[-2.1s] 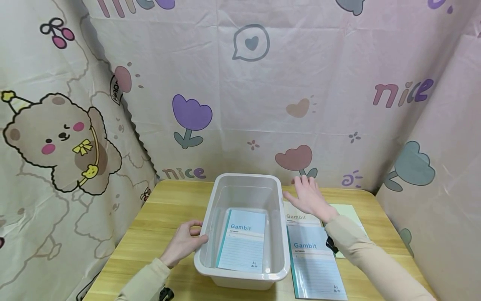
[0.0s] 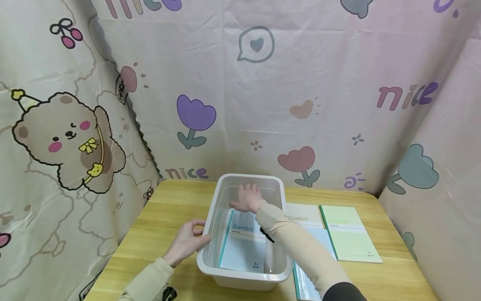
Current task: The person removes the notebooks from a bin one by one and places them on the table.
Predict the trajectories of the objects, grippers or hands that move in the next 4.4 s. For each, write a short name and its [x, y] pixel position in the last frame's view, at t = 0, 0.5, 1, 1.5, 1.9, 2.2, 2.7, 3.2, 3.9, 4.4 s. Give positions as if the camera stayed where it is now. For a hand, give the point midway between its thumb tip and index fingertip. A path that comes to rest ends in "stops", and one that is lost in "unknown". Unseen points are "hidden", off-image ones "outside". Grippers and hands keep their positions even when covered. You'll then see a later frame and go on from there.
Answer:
light blue Gambit notebook: [244, 242] [244, 242] [244, 242] [244, 241] [244, 242] [243, 240] [242, 239] [248, 235] [249, 228] [248, 218]
right hand: [230, 198] [228, 209] [228, 222] [228, 225] [228, 224] [226, 225] [225, 225] [227, 216] [226, 208] [221, 197]

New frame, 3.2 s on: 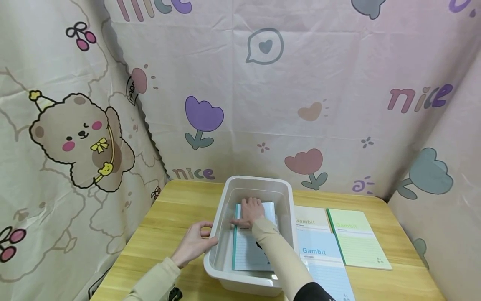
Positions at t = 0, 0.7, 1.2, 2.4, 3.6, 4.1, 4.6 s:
light blue Gambit notebook: [254, 237] [256, 229] [255, 219] [268, 197] [346, 212] [373, 247] [381, 268]
right hand: [233, 217] [232, 209] [228, 198] [240, 170] [320, 185] [345, 218] [348, 236]

